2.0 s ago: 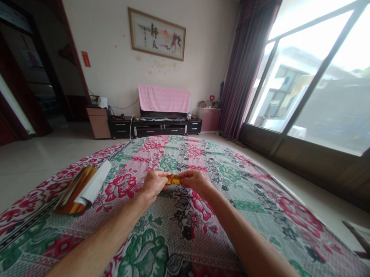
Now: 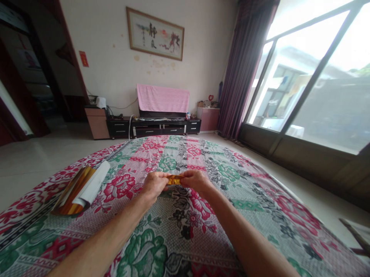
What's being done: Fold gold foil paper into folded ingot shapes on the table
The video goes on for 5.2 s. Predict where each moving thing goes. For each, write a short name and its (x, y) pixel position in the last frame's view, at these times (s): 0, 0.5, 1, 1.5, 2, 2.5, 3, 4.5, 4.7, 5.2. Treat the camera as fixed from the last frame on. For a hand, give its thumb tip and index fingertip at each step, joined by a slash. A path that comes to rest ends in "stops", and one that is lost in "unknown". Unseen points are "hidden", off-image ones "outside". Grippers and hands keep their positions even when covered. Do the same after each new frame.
right hand: (182, 182)/(177, 179) (181, 182)/(177, 179) (182, 181)/(177, 179) (181, 184)/(178, 182) (183, 184)/(178, 182) (183, 185)/(178, 184) (184, 184)/(178, 184) (182, 177)/(180, 177) (184, 176)/(182, 178) (186, 174)/(184, 176)

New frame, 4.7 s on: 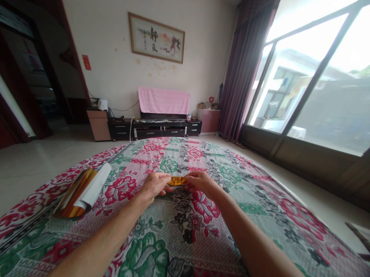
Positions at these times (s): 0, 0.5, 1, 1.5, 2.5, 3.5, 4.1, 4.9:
folded gold foil paper: (177, 181) (178, 180) (178, 175) (177, 175) (177, 173) (178, 177) (178, 180) (178, 184)
right hand: (186, 178)/(184, 181) (187, 176)/(186, 178) (184, 182)/(181, 175) (182, 178)/(180, 177) (185, 176)/(181, 176) (191, 180)/(183, 172) (188, 179)/(184, 173) unknown

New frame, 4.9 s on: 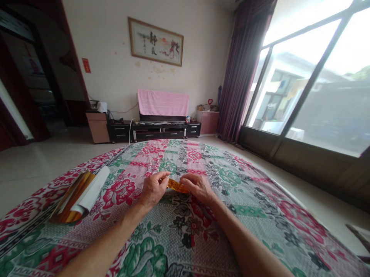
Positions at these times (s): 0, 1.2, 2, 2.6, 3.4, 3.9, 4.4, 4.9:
left hand: (167, 178)/(171, 174) (166, 183)/(172, 178) (165, 180)/(170, 173) (169, 181)/(172, 179) (170, 183)/(173, 180) (169, 181)/(171, 180) stops

